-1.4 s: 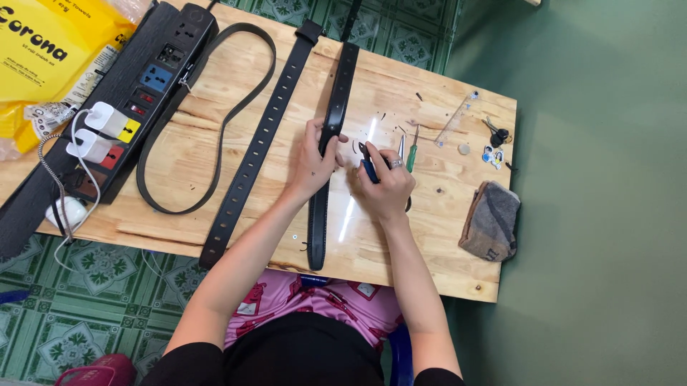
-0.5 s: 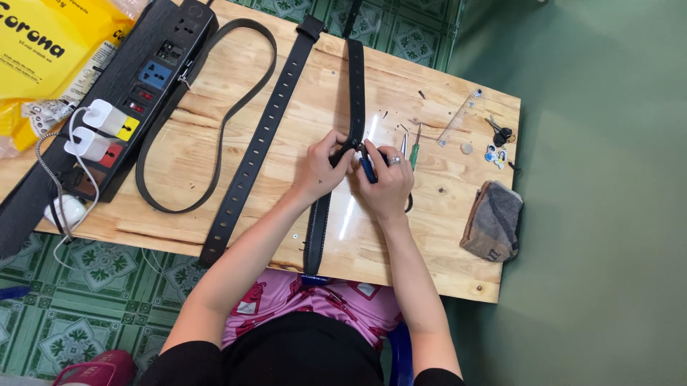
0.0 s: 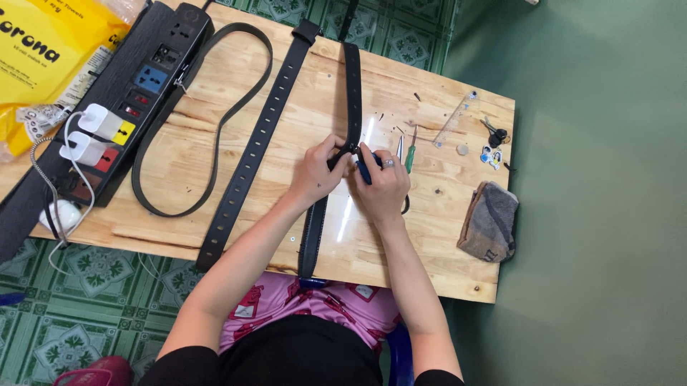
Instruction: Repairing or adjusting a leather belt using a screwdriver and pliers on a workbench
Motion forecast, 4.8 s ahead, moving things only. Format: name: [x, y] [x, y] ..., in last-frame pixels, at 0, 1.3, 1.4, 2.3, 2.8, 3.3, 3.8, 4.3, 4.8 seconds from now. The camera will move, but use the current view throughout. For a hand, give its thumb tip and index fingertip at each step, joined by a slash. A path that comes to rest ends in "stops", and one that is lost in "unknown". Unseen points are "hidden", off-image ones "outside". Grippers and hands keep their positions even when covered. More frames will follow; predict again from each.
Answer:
blue-handled cutting pliers: [362, 165] [360, 166] [359, 170] [363, 168] [374, 163] [374, 164] [384, 166] [370, 168] [365, 167]
left hand: [349, 155]/[349, 150] [345, 154]/[344, 149] [342, 151]/[341, 145] [350, 154]/[353, 146] [351, 151]/[350, 152] [351, 154]/[353, 153] [355, 162]/[345, 136] [344, 154]/[353, 133] [334, 153]/[351, 131]
right hand: [360, 163]/[361, 145] [361, 165]/[359, 148] [355, 169]/[356, 152] [361, 165]/[358, 150] [372, 164]/[371, 145] [372, 162]/[371, 147] [375, 162]/[380, 146] [367, 164]/[366, 148] [363, 164]/[362, 148]

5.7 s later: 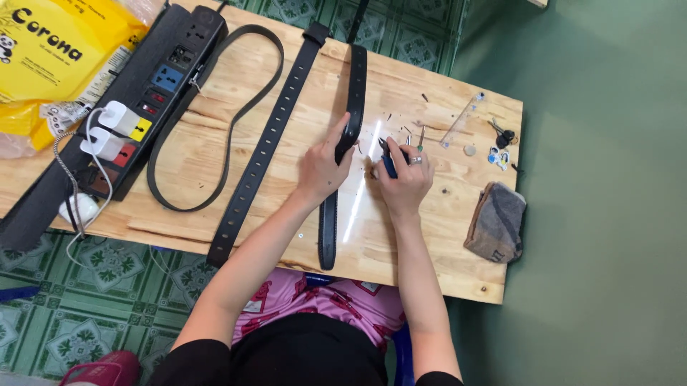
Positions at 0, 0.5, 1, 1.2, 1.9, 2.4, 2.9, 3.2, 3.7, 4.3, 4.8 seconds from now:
black leather belt with rounded tip: [345, 145] [356, 145] [358, 146] [355, 148] [339, 152] [336, 156] [334, 152] [335, 154] stops
blue-handled cutting pliers: [389, 157] [399, 147] [409, 163] [398, 174] [402, 235] [372, 245] [360, 251] [370, 264] [343, 254] [427, 198] [438, 197]
left hand: [350, 151]/[349, 114] [351, 152]/[360, 126] [354, 153]/[363, 126] [351, 154]/[360, 122] [344, 156]/[360, 148] [353, 159]/[353, 156] [349, 150]/[346, 152] [349, 151]/[345, 156] [354, 154]/[351, 153] [347, 146]/[346, 152] [349, 155]/[328, 108]
right hand: [384, 158]/[388, 140] [367, 157]/[374, 141] [366, 155]/[371, 140] [366, 155]/[372, 140] [363, 164]/[369, 150] [360, 168]/[363, 153] [360, 167]/[363, 153] [368, 163]/[379, 145] [358, 167]/[369, 143] [394, 149]/[410, 139] [394, 152]/[411, 142]

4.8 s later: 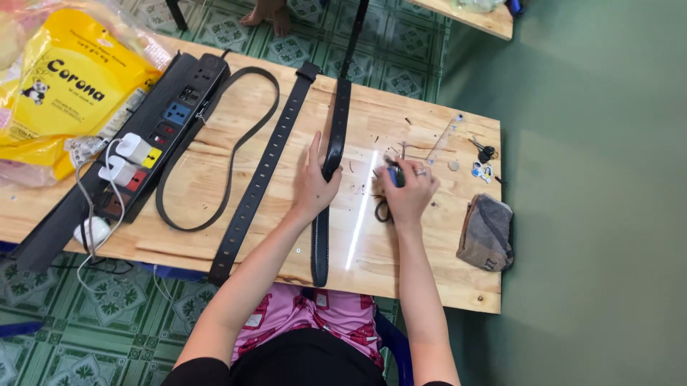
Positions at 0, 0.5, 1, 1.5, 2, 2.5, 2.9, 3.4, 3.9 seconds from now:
blue-handled cutting pliers: [395, 174] [425, 174] [423, 174] stops
green-handled screwdriver: [406, 167] [406, 167] [406, 167] [408, 169] [372, 169] [363, 173] stops
left hand: [340, 171]/[319, 130] [342, 170]/[330, 139] [341, 170]/[332, 141] [342, 163]/[340, 160] stops
right hand: [381, 168]/[396, 158] [411, 171]/[425, 165] [412, 172]/[424, 163] [402, 175]/[407, 169] [378, 175]/[368, 166] [369, 180]/[356, 175] [367, 174]/[372, 165] [369, 173]/[366, 165] [369, 174]/[372, 164]

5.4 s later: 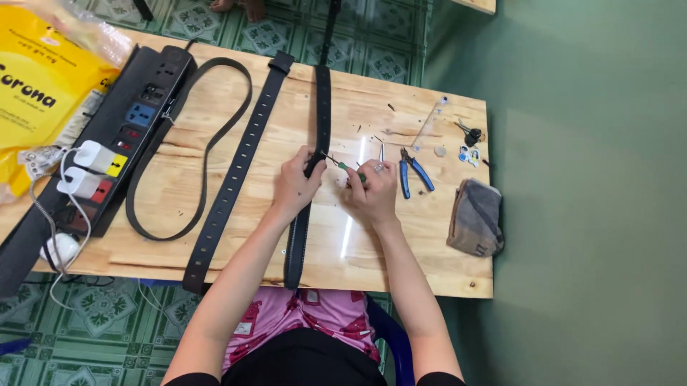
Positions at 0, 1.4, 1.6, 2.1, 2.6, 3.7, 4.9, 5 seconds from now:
left hand: [321, 163]/[319, 157] [316, 161]/[317, 154] [316, 161]/[316, 153] [317, 163]/[317, 154] [316, 163]/[316, 157] [310, 153]/[313, 157] [321, 163]/[314, 148] [322, 175]/[313, 149]
right hand: [345, 169]/[357, 181] [344, 168]/[349, 162] [341, 168]/[350, 170] [348, 166]/[349, 166] [344, 169]/[354, 173] [339, 172]/[346, 167] stops

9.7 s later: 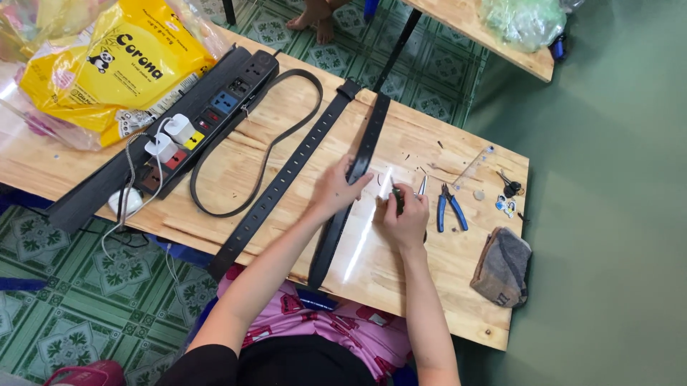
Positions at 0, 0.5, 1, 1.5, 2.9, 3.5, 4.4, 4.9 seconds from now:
black leather belt with rounded tip: [355, 175] [339, 174] [369, 173] [372, 175] [371, 178] [372, 179] [371, 184] [375, 188]
left hand: [373, 177]/[360, 165] [352, 165]/[356, 154] [371, 174]/[373, 161] [371, 177]/[377, 164] [371, 169]/[377, 166] [373, 168]/[378, 170] [372, 172]/[379, 175] [375, 178]/[381, 181]

